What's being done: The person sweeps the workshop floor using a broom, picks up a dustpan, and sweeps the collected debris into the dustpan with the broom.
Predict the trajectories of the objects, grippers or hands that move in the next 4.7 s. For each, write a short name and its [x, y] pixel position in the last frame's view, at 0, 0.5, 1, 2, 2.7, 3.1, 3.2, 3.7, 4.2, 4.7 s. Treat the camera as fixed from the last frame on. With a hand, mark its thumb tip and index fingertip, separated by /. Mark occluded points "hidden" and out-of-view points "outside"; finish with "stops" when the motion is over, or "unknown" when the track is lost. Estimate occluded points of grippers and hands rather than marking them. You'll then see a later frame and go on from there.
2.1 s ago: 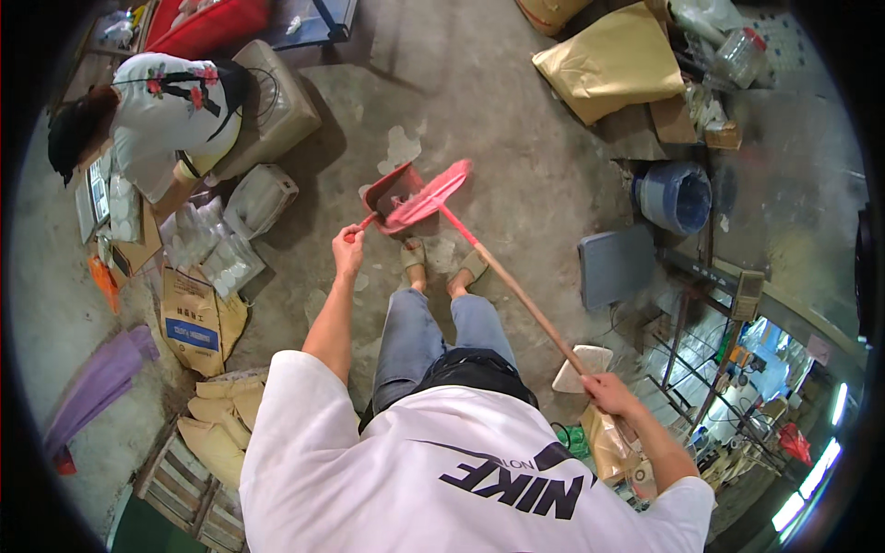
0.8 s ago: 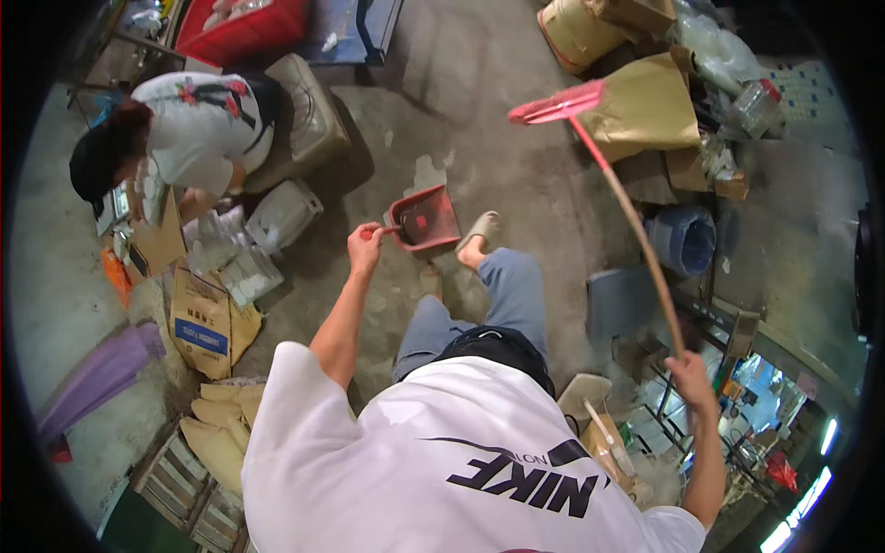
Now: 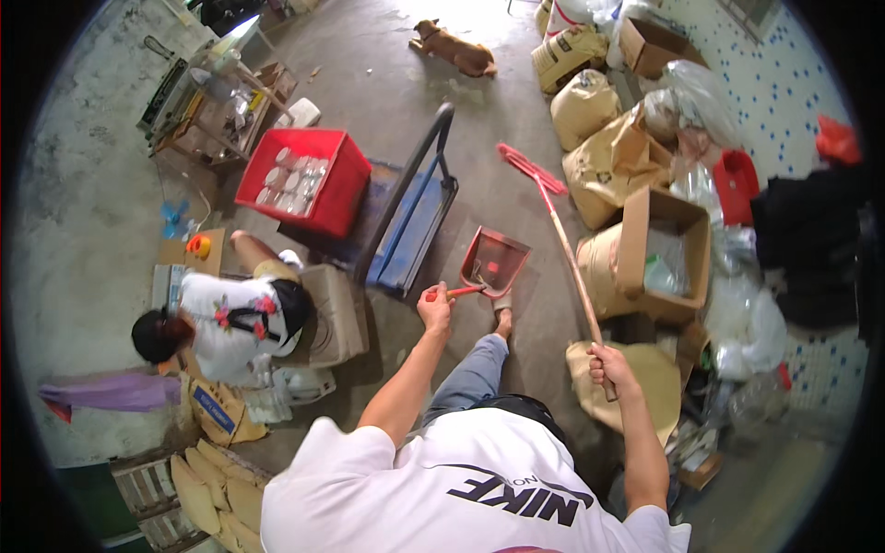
red broom with wooden handle: [564, 242] [556, 90] outside outside [310, 47] [332, 12] [331, 15] [365, 25] [373, 6] [401, 16]
red long-handled dustpan: [492, 263] [497, 89] [422, 20] [347, 38] [347, 55] [341, 51] [341, 53] [349, 52] [358, 50] [397, 61]
left hand: [441, 283]/[439, 286] [467, 107]/[467, 114] [400, 46]/[402, 50] [337, 54]/[338, 57] [357, 50]/[360, 51] [355, 48]/[358, 52] [355, 50]/[357, 53] [354, 52]/[356, 56] [362, 58]/[362, 61] [422, 62]/[419, 66]
right hand: [593, 344]/[590, 353] [605, 132]/[609, 133] [495, 3]/[498, 1] outside [343, 40]/[345, 41] outside outside [407, 6]/[409, 5] outside [447, 1]/[448, 1]

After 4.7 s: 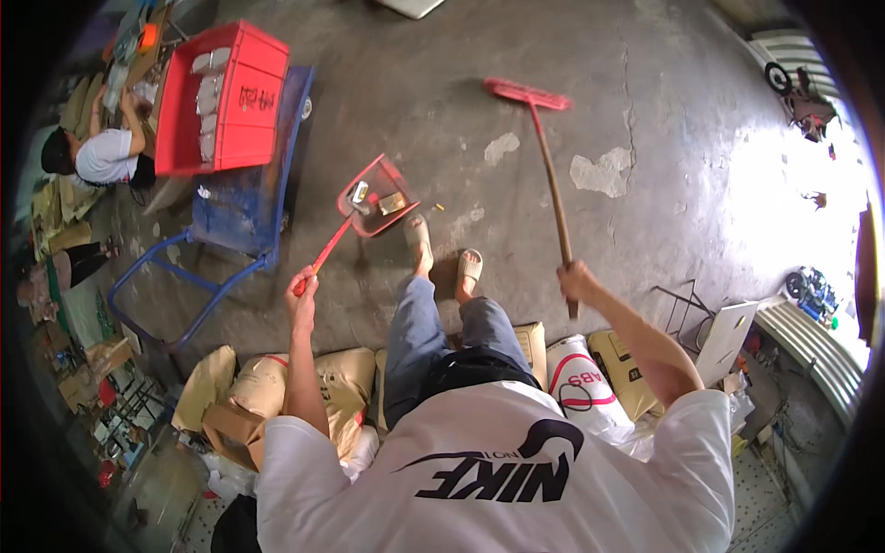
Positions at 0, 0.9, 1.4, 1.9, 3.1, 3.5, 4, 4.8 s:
red broom with wooden handle: [550, 173] [572, 349] [456, 395] [407, 344] outside outside [227, 11] [405, 15]
red long-handled dustpan: [376, 198] [394, 278] [366, 290] [371, 302] [335, 169] [323, 145] [335, 133] [322, 125]
left hand: [315, 274]/[313, 266] [320, 329]/[318, 320] [304, 326]/[300, 317] [322, 346]/[319, 338] [294, 282]/[293, 279] [299, 272]/[297, 269] [313, 247]/[320, 249] [303, 221]/[303, 222]
right hand: [558, 287]/[565, 285] [541, 410]/[540, 415] [463, 455]/[470, 465] [477, 423]/[477, 428] [392, 42]/[403, 57] [293, 1]/[309, 8] [260, 15]/[274, 22] outside/[584, 1]

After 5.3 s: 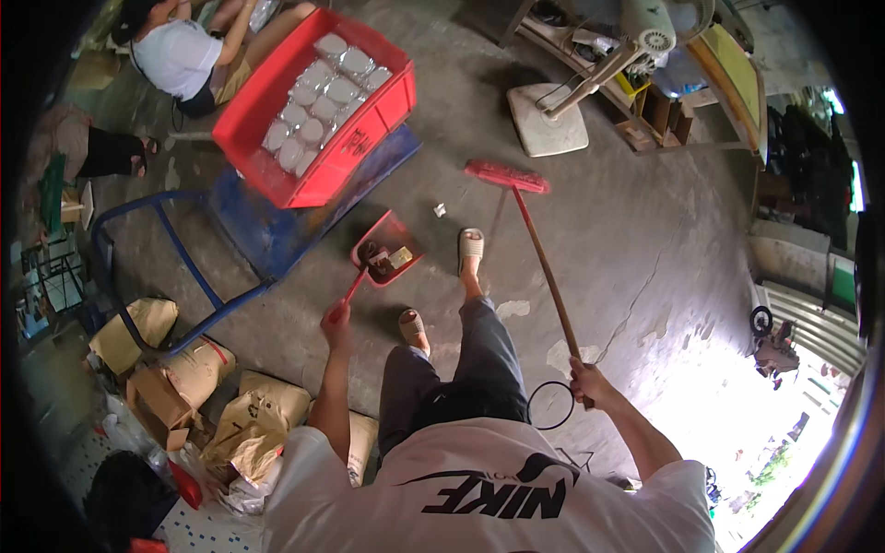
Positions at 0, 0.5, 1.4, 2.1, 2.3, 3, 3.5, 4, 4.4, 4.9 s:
red broom with wooden handle: [539, 252] [449, 346] [400, 392] [337, 439] [311, 450] [258, 298] [458, 414] [466, 342] [516, 356] [492, 279]
red long-handled dustpan: [386, 250] [368, 282] [361, 352] [329, 401] [331, 393] [360, 392] [401, 380] [437, 362] [438, 343] [431, 324]
left hand: [338, 307]/[336, 302] [347, 309]/[341, 304] [347, 403]/[343, 400] [342, 437]/[339, 437] [340, 431]/[337, 431] [385, 446]/[382, 444] [417, 406]/[414, 406] [458, 387]/[455, 386] [460, 398]/[459, 398] [457, 391]/[457, 393]
right hand: [569, 359]/[574, 379] [575, 427]/[580, 447] [513, 428]/[528, 440] [429, 477]/[439, 487] [432, 518]/[441, 529] [354, 315]/[370, 322] [599, 412]/[614, 419] [560, 326]/[576, 325] [633, 316]/[650, 315] [598, 257]/[611, 256]

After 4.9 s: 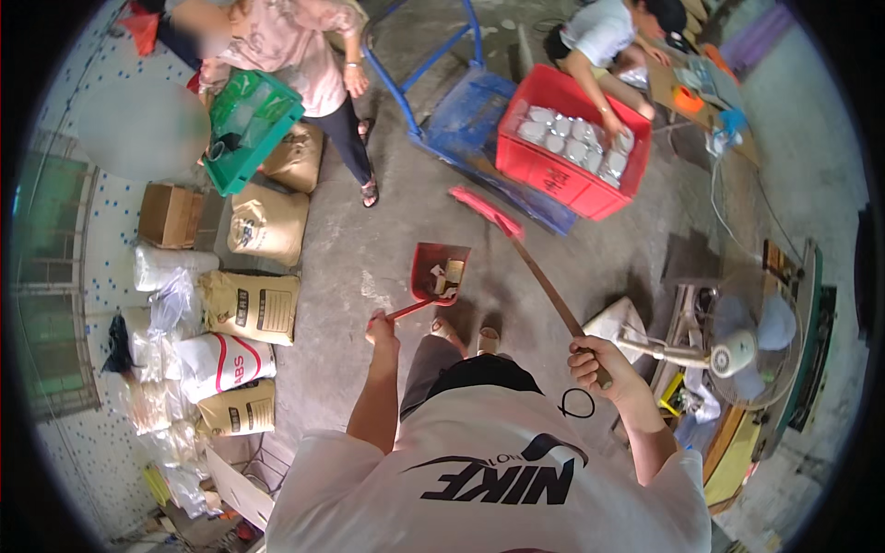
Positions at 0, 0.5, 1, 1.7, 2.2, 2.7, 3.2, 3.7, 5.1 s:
red broom with wooden handle: [536, 270] [451, 180] [372, 97] [320, 93] [327, 5] outside outside outside outside
red long-handled dustpan: [438, 274] [435, 230] [400, 177] [329, 161] [333, 78] [366, 0] outside outside outside
left hand: [380, 311]/[378, 312] [398, 258]/[398, 259] [372, 211]/[373, 214] [311, 181]/[312, 185] [297, 93]/[298, 95] [322, 12]/[322, 15] outside outside outside
right hand: [576, 341]/[581, 350] [518, 230]/[523, 238] [411, 117]/[418, 117] [365, 78]/[369, 76] [322, 27]/[322, 29] outside outside outside outside

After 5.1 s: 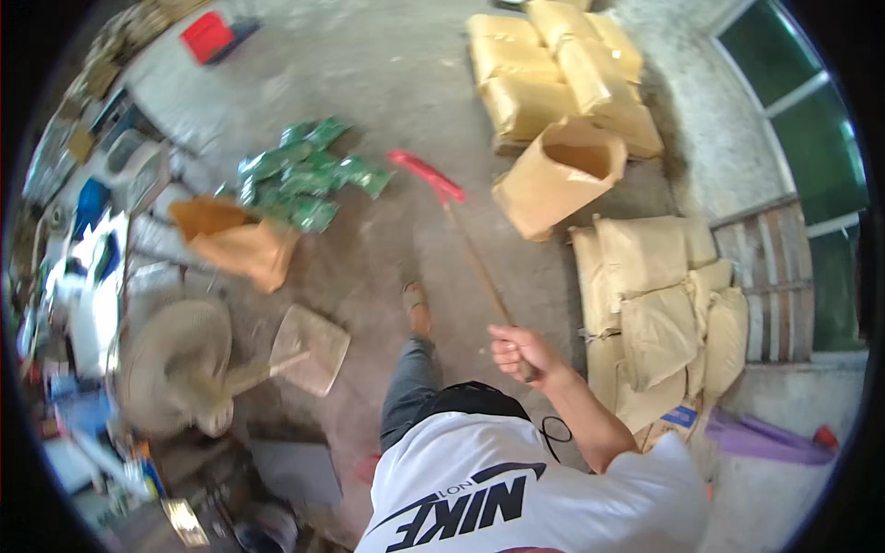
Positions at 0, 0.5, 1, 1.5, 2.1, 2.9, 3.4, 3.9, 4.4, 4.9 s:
red broom with wooden handle: [470, 249] [444, 53] outside outside outside [183, 19] [151, 41] [115, 70] [93, 99] [76, 125]
red long-handled dustpan: [369, 467] [365, 373] [370, 250] [332, 185] [293, 98] [202, 77] [144, 87] [114, 103] [93, 127] [83, 152]
left hand: [340, 501]/[337, 503] [321, 392]/[319, 396] [356, 319]/[357, 324] [366, 181]/[369, 184] [290, 100]/[293, 101] [197, 85]/[200, 85] [142, 92]/[145, 92] [113, 107]/[116, 108] [92, 129]/[94, 129] [82, 153]/[82, 155]
right hand: [495, 328]/[516, 346] [456, 84]/[468, 86] [434, 1]/[447, 2] outside outside [201, 5]/[203, 4] [163, 29]/[165, 28] [126, 55]/[128, 55] [102, 80]/[105, 79] [79, 109]/[80, 112]

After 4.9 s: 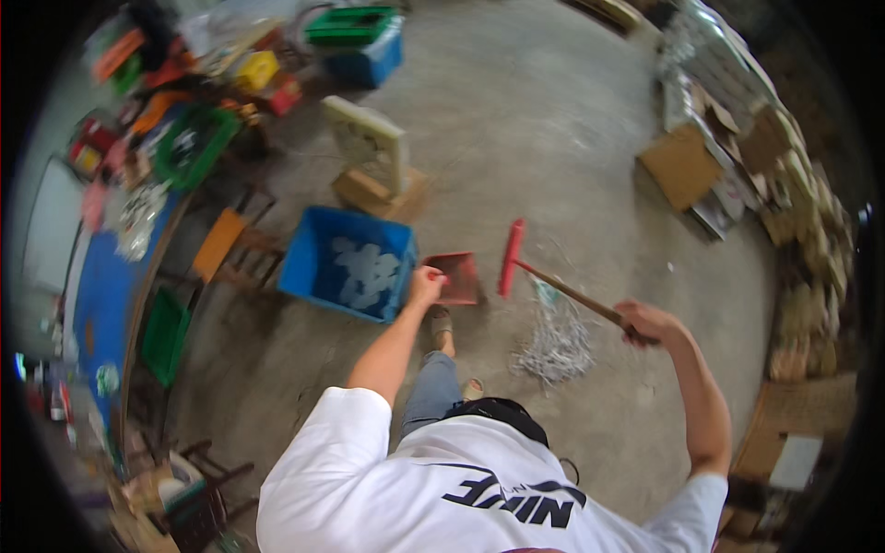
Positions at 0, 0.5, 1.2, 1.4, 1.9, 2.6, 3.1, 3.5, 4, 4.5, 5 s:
red broom with wooden handle: [560, 286] [583, 215] [685, 243] [693, 250] [666, 265] [606, 327] [617, 249] [588, 272] [636, 208] [652, 204] [650, 177]
red long-handled dustpan: [452, 278] [460, 246] [585, 156] [611, 150] [667, 172] [642, 268] [640, 272] [636, 266] [641, 263] [641, 262] [643, 249]
pile of shredded white strips: [556, 343] [556, 343] [556, 343] [556, 343] [556, 343] [556, 343] [617, 287] [614, 278] [667, 246] [665, 243] [675, 231]
left hand: [448, 276]/[444, 273] [443, 224]/[440, 224] [557, 94]/[554, 97] [593, 88]/[590, 90] [658, 128]/[655, 129] [657, 237]/[658, 238] [654, 254]/[653, 256] [646, 254]/[646, 255] [655, 257]/[654, 258] [657, 255]/[656, 257] [664, 243]/[662, 245]
right hand: [623, 324]/[612, 321] [639, 244]/[626, 247] [656, 265]/[646, 265] [667, 260]/[659, 261] [647, 251]/[635, 251] [588, 272]/[584, 260] [595, 158]/[590, 150] [585, 204]/[584, 194] [639, 122]/[640, 116] [655, 141]/[658, 134] [655, 124]/[661, 119]

